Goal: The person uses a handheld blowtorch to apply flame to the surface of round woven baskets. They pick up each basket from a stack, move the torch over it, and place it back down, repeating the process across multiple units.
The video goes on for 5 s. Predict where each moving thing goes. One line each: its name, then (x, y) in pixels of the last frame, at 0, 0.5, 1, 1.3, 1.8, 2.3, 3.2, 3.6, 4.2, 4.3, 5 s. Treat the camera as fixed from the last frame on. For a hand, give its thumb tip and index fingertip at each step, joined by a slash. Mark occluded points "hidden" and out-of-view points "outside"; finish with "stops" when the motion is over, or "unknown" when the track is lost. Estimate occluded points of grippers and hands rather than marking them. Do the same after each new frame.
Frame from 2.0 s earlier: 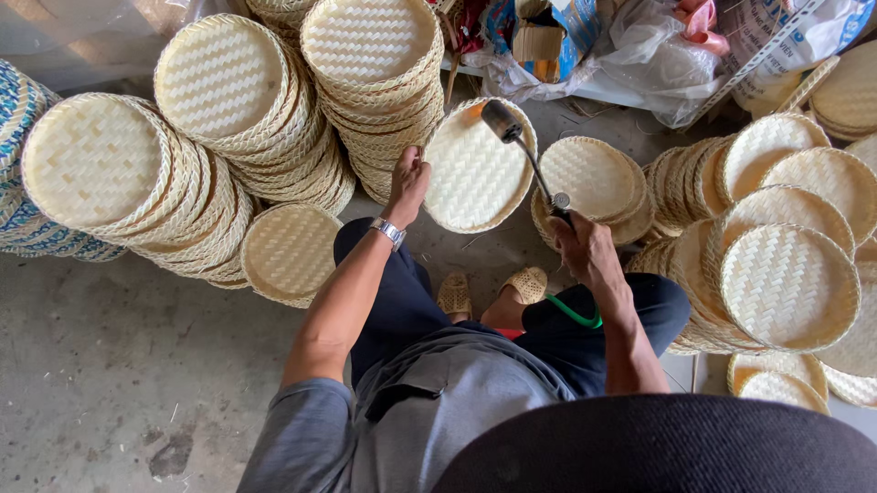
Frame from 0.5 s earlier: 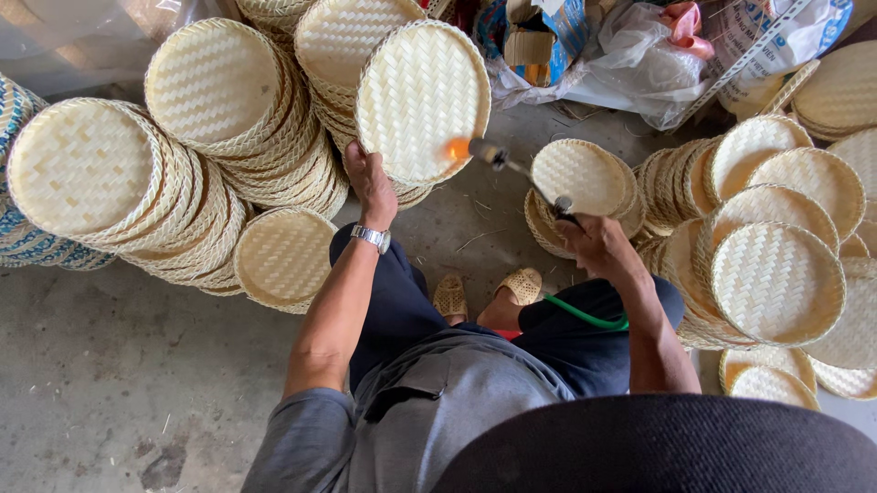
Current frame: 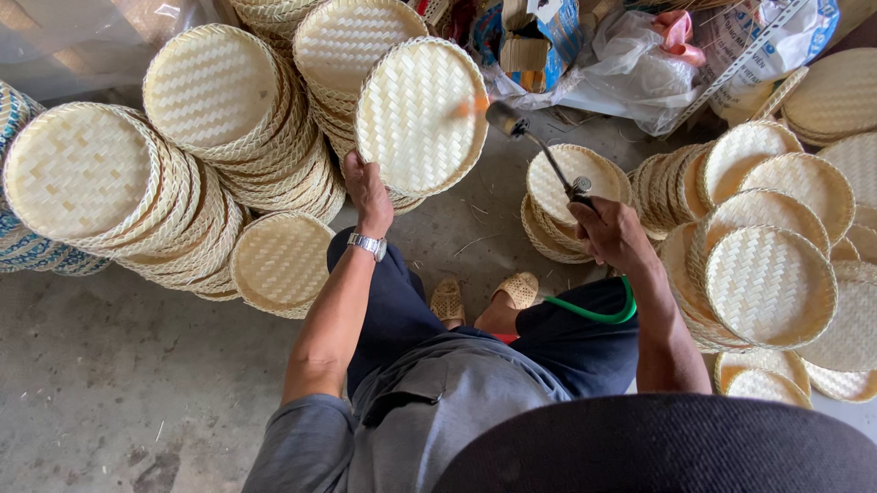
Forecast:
blowtorch with green hose: (562, 175) (564, 173) (567, 184) (568, 178) (564, 177) (528, 186) (597, 206) (557, 223) (549, 207) (547, 206) (527, 196)
round woven basket tray: (421, 116) (432, 132) (438, 139) (442, 144) (455, 154) (464, 157) (469, 242) (472, 189) (444, 161) (444, 155) (447, 125)
left hand: (373, 163)/(372, 153) (379, 171)/(380, 160) (382, 169)/(384, 159) (388, 170)/(391, 161) (402, 170)/(405, 164) (413, 169)/(414, 155) (464, 228)/(456, 233) (460, 178)/(455, 186) (388, 155)/(395, 160) (379, 154)/(387, 155) (397, 154)/(402, 150)
right hand: (575, 206)/(581, 231) (577, 202)/(581, 230) (583, 212)/(583, 241) (578, 203)/(580, 232) (572, 209)/(570, 235) (546, 213)/(551, 239) (602, 234)/(593, 254) (572, 256)/(574, 280) (567, 240)/(569, 269) (567, 242)/(567, 268) (543, 230)/(547, 258)

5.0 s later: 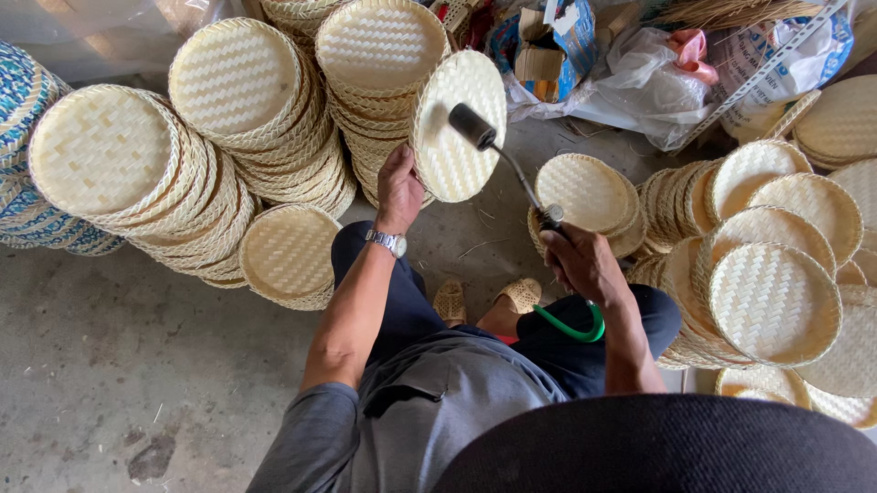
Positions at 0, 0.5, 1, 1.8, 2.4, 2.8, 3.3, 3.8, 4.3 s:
blowtorch with green hose: (534, 199) (539, 218) (550, 210) (553, 219) (580, 201) (591, 197) (600, 187) (599, 174) (561, 211)
round woven basket tray: (459, 126) (412, 89) (395, 80) (393, 78) (403, 100) (411, 117) (430, 138) (456, 142) (466, 105)
left hand: (408, 152)/(413, 149) (351, 133)/(354, 121) (324, 131)/(328, 116) (315, 125)/(319, 108) (312, 109)/(321, 100) (322, 112)/(327, 105) (359, 116)/(367, 116) (415, 134)/(426, 137) (416, 123)/(423, 107)
right hand: (548, 232)/(551, 260) (556, 253)/(560, 279) (573, 244)/(572, 271) (577, 250)/(578, 278) (603, 229)/(600, 260) (616, 228)/(600, 242) (626, 217)/(612, 232) (620, 203)/(622, 234) (587, 236)/(598, 263)

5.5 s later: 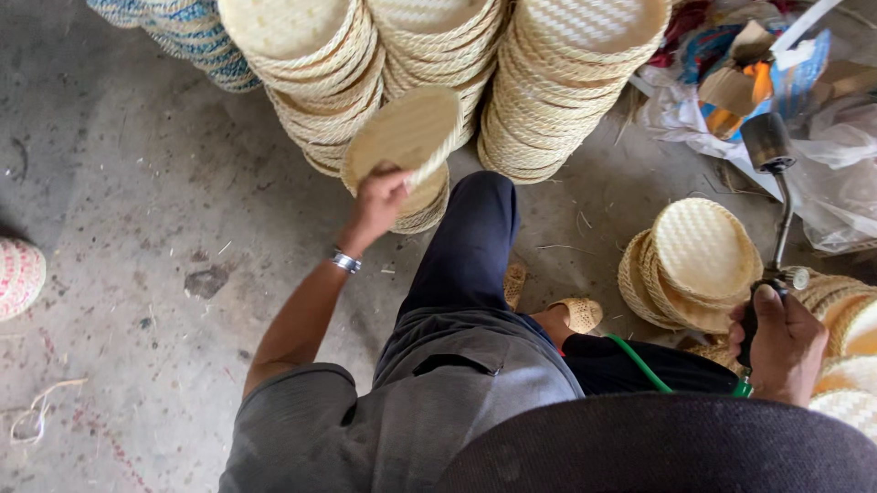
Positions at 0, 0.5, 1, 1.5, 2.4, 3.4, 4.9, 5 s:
blowtorch with green hose: (780, 249) (761, 243) (765, 237) (859, 257) (834, 238) outside (740, 226) (738, 224)
round woven basket tray: (403, 141) (400, 158) (401, 158) (398, 170) stops
round woven basket tray: (703, 251) (703, 251) (703, 251) (703, 251) (696, 244) (702, 80) (641, 23) (639, 26)
left hand: (408, 186)/(415, 172) (412, 211)/(422, 204) (416, 210)/(420, 208) (535, 160)/(538, 144) (675, 240)/(669, 237) (639, 84)/(627, 87) (574, 84)/(568, 84) (571, 87)/(565, 86)
right hand: (765, 288)/(741, 301) (752, 291)/(731, 313) (750, 278)/(730, 298) (831, 282)/(801, 292) (802, 258)/(780, 272) (843, 318)/(802, 338) (729, 264)/(716, 286) (732, 264)/(719, 286)

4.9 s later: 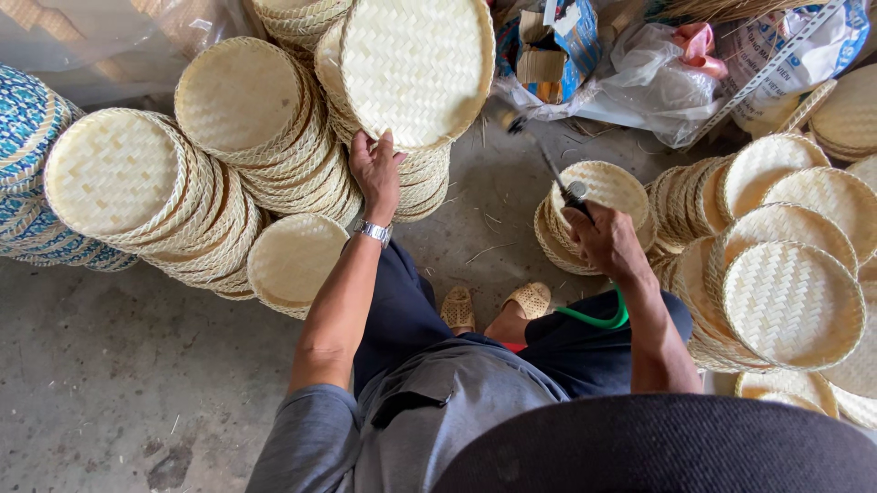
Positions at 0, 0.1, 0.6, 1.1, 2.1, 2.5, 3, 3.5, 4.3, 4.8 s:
blowtorch with green hose: (558, 178) (556, 177) (563, 169) (572, 165) (555, 151) (554, 164) (547, 196) (565, 156) (578, 173) (548, 217)
round woven basket tray: (417, 64) (416, 67) (424, 91) (429, 109) (467, 140) (470, 145) (447, 123) (478, 158) (510, 242) (449, 119)
left hand: (386, 132)/(384, 133) (385, 135)/(383, 135) (386, 152)/(385, 158) (384, 161)/(383, 152) (419, 173)/(419, 166) (423, 174)/(422, 170) (409, 176)/(407, 180) (456, 225)/(456, 217) (447, 228)/(452, 215) (412, 171)/(402, 169)
right hand: (566, 210)/(571, 230) (568, 208)/(574, 229) (577, 197)/(585, 226) (588, 191)/(593, 222) (568, 181)/(574, 210) (562, 194)/(565, 216) (559, 224)/(561, 249) (532, 197)/(562, 200) (575, 219)/(591, 215) (561, 254)/(568, 247)

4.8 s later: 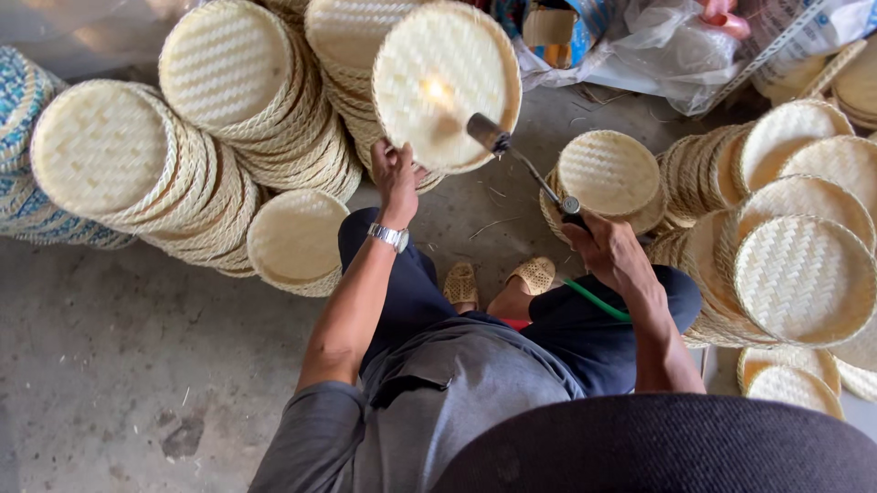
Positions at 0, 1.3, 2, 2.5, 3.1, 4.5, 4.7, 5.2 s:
blowtorch with green hose: (551, 192) (556, 151) (552, 147) (561, 140) (545, 127) (546, 193) (550, 175) (543, 163)
round woven basket tray: (447, 88) (396, 73) (397, 91) (408, 109) (438, 119) (442, 147) (423, 146) (406, 137)
left hand: (408, 144)/(399, 142) (379, 156)/(364, 142) (371, 164)/(358, 147) (370, 170)/(363, 154) (393, 168)/(387, 151) (410, 133)/(418, 146) (383, 137)/(391, 148) (342, 138)/(350, 139)
right hand: (563, 231)/(571, 223) (566, 188)/(574, 200) (563, 182)/(572, 200) (575, 174)/(583, 200) (560, 160)/(566, 181) (569, 224)/(570, 242) (567, 209)/(571, 231) (564, 201)/(570, 226)

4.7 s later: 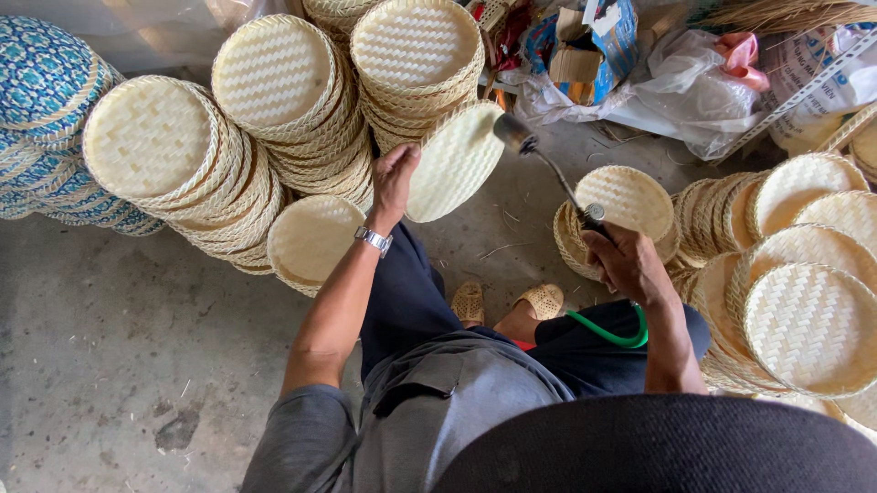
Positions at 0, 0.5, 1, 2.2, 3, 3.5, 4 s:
blowtorch with green hose: (573, 199) (568, 187) (576, 198) (544, 179) (548, 199) (561, 175) (504, 160)
round woven basket tray: (452, 162) (437, 152) (429, 130) (447, 103) (383, 96) (379, 110) (380, 117)
left hand: (416, 150)/(422, 161) (377, 148)/(384, 150) (353, 139)/(361, 133) (405, 138)/(408, 121) (325, 154)/(335, 136) (310, 162)/(317, 144) (317, 147)/(322, 138)
right hand: (587, 232)/(590, 254) (586, 224)/(589, 249) (590, 233)/(593, 258) (563, 216)/(569, 232) (571, 232)/(578, 254) (588, 206)/(591, 234) (526, 186)/(536, 212)

